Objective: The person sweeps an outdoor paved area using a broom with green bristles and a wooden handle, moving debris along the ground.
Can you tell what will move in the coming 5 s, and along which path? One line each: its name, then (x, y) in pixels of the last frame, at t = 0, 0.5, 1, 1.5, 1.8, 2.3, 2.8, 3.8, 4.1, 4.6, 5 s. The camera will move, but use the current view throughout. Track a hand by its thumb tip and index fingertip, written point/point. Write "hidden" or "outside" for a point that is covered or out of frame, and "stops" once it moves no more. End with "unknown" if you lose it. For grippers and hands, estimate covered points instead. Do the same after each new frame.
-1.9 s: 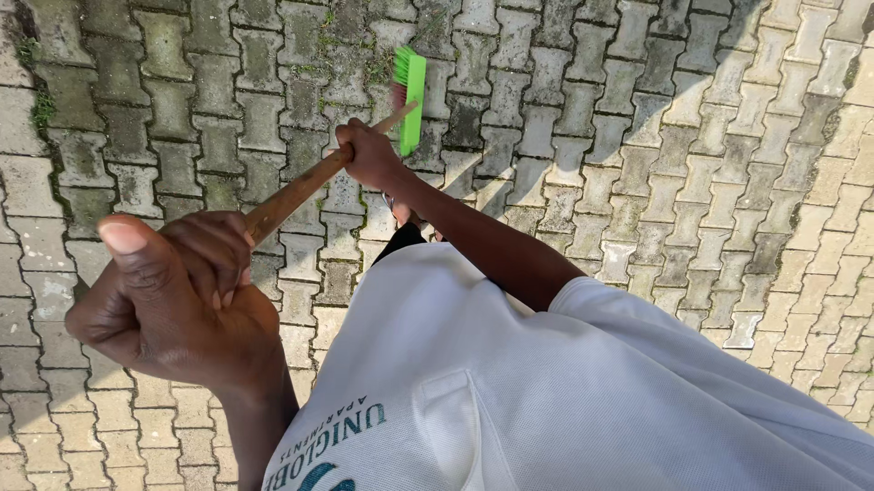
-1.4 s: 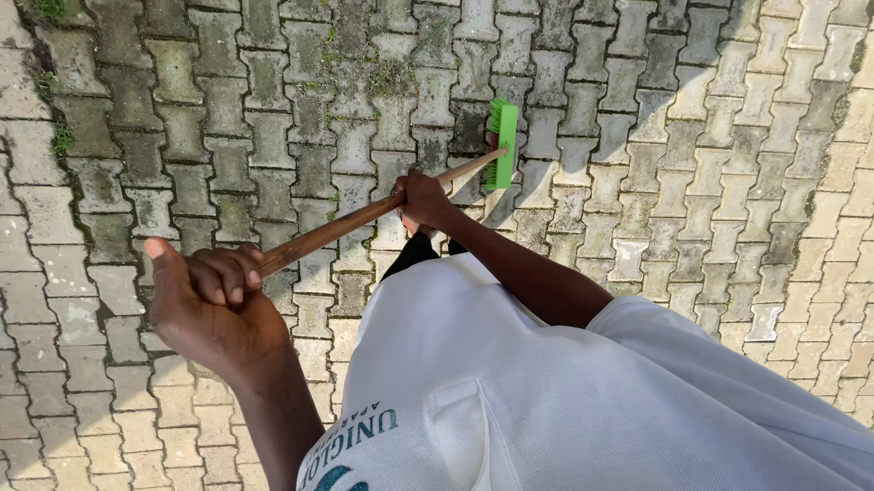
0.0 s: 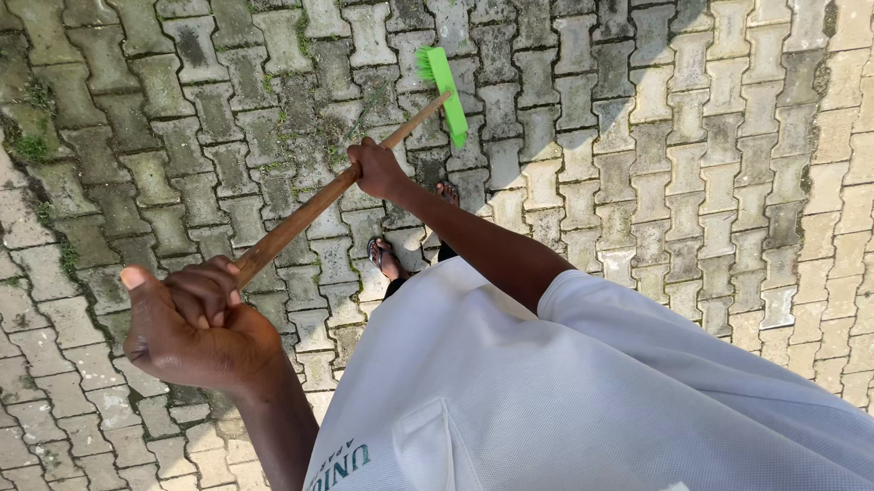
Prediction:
green broom with wooden handle: (344, 181) (413, 172) (333, 126) (410, 185) (328, 162) (420, 176) (355, 124) (462, 3) outside outside outside
left hand: (135, 279)/(190, 332) (199, 214)/(241, 256) (108, 254)/(190, 314) (196, 232)/(239, 269) (90, 287)/(182, 337) (194, 210)/(246, 259) (207, 202)/(291, 288) outside outside outside outside
right hand: (358, 174)/(358, 167) (423, 179)/(424, 167) (336, 141)/(335, 130) (424, 197)/(421, 185) (343, 168)/(335, 160) (425, 193)/(425, 179) (345, 147)/(342, 138) (459, 64)/(463, 56) outside (459, 23)/(471, 10) (410, 30)/(403, 19)

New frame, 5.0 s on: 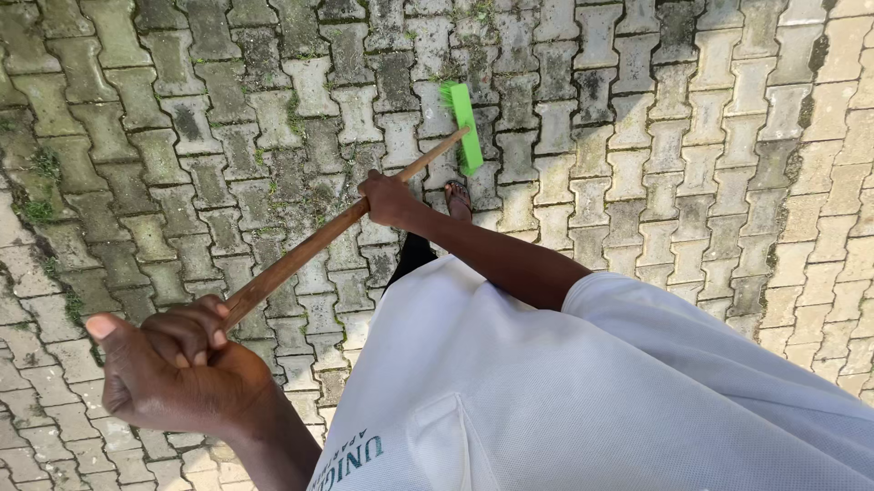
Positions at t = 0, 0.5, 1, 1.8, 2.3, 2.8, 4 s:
green broom with wooden handle: (354, 213) (361, 218) (306, 241) (338, 239) (342, 238) (352, 253) (411, 190)
left hand: (107, 325)/(176, 377) (63, 388)/(138, 418) (45, 456)/(146, 471) (105, 335)/(171, 362) (111, 326)/(172, 356) (139, 334)/(204, 365) (266, 291)/(319, 324)
right hand: (370, 208)/(364, 198) (377, 217)/(375, 203) (330, 227)/(319, 222) unknown

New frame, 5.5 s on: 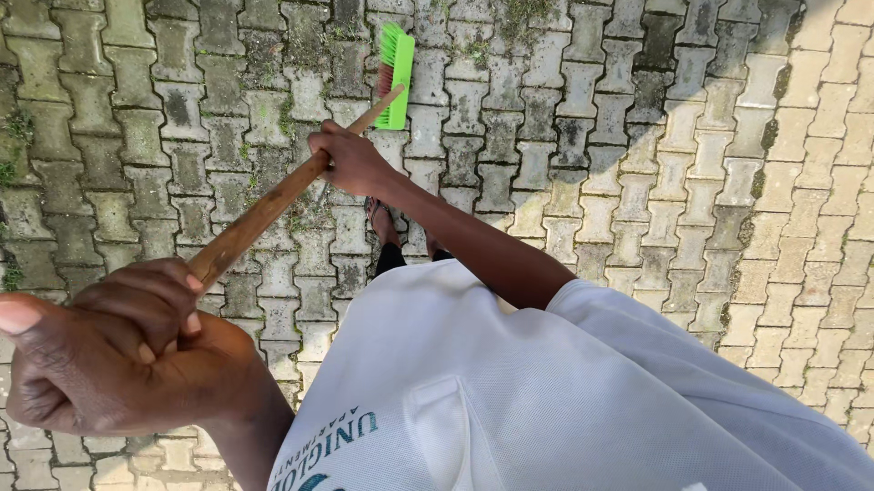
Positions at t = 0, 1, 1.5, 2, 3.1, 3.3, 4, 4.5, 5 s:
green broom with wooden handle: (311, 169) (304, 175) (468, 189) (389, 147) (502, 35) outside outside outside outside
left hand: (51, 311)/(158, 355) (106, 294)/(194, 349) (320, 181)/(339, 225) (260, 180)/(299, 233) outside outside outside outside outside
right hand: (324, 176)/(325, 158) (317, 174)/(314, 166) (464, 197)/(470, 187) (396, 152)/(389, 143) (501, 76)/(503, 71) (452, 31)/(450, 21) outside (445, 26)/(437, 16) (430, 4)/outside

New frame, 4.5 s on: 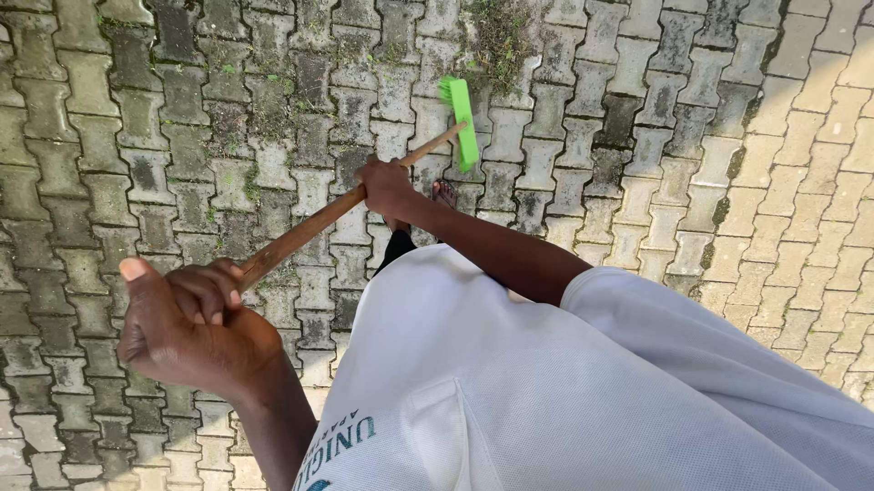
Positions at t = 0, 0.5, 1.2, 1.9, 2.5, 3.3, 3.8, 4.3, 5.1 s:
green broom with wooden handle: (352, 198) (319, 202) (340, 196) (383, 222) (254, 187) (484, 124) (422, 42) (328, 15) (414, 73)
left hand: (139, 267)/(203, 328) (29, 331)/(132, 386) (124, 256)/(189, 310) (188, 250)/(219, 305) outside/(47, 347) (320, 66)/(340, 135) outside/(301, 68) (191, 93)/(191, 157) (263, 47)/(306, 130)
right hand: (372, 197)/(365, 187) (349, 201)/(345, 186) (368, 192)/(365, 182) (409, 222)/(411, 204) (287, 178)/(281, 172) (485, 137)/(495, 131) (417, 81)/(412, 69) (323, 70)/(319, 61) (421, 103)/(419, 93)

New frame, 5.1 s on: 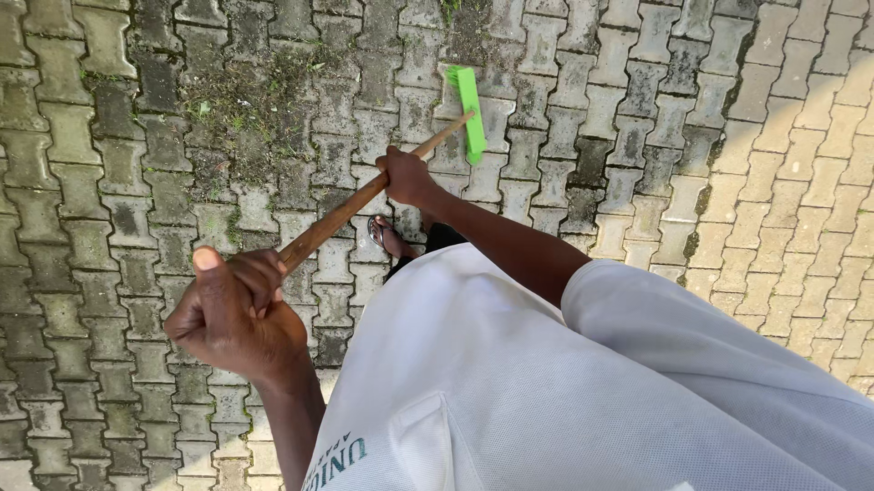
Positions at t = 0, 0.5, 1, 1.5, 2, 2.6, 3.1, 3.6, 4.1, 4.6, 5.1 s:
green broom with wooden handle: (373, 187) (371, 191) (418, 207) (287, 209) (397, 263) (226, 233) (445, 153) (399, 58) (439, 5) (430, 26) outside
left hand: (213, 259)/(255, 310) (126, 308)/(194, 368) (273, 227)/(297, 284) (8, 470)/(117, 489) (223, 300)/(252, 351) outside/(97, 487) (281, 157)/(310, 210) (219, 27)/(264, 96) outside/(248, 45) outside/(295, 36) outside/(95, 96)
right hand: (389, 183)/(386, 176) (386, 190)/(384, 181) (427, 216)/(431, 199) (309, 196)/(305, 186) (418, 260)/(424, 244) (269, 198)/(264, 194) (455, 163)/(462, 151) (400, 98)/(394, 85) (433, 69)/(437, 51) (435, 73)/(431, 60) (355, 51)/(356, 32)

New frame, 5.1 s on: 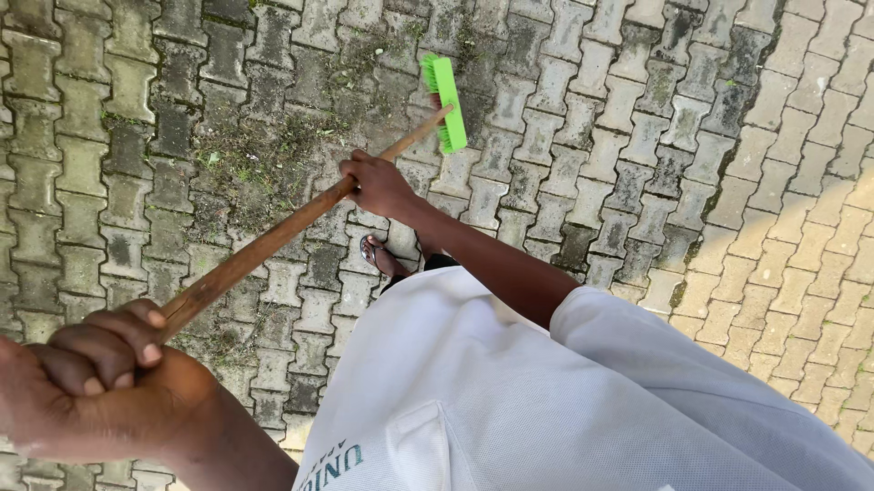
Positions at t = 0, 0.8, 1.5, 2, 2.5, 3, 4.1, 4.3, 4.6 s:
green broom with wooden handle: (336, 194) (376, 180) (404, 217) (315, 218) (335, 264) (251, 260) (246, 245) (308, 241) (368, 241)
left hand: (16, 364)/(104, 397) (216, 246)/(246, 302) (196, 280)/(227, 324) (125, 360)/(176, 405) (71, 430)/(129, 468) (25, 472)/outside outside (18, 438)/(93, 472) (162, 333)/(197, 377)
right hand: (351, 194)/(353, 181) (387, 173)/(385, 166) (416, 211)/(423, 200) (339, 203)/(335, 194) (362, 247)/(360, 235) (273, 234)/(281, 223) (282, 225)/(277, 214) (340, 227)/(336, 215) (392, 226)/(389, 217)

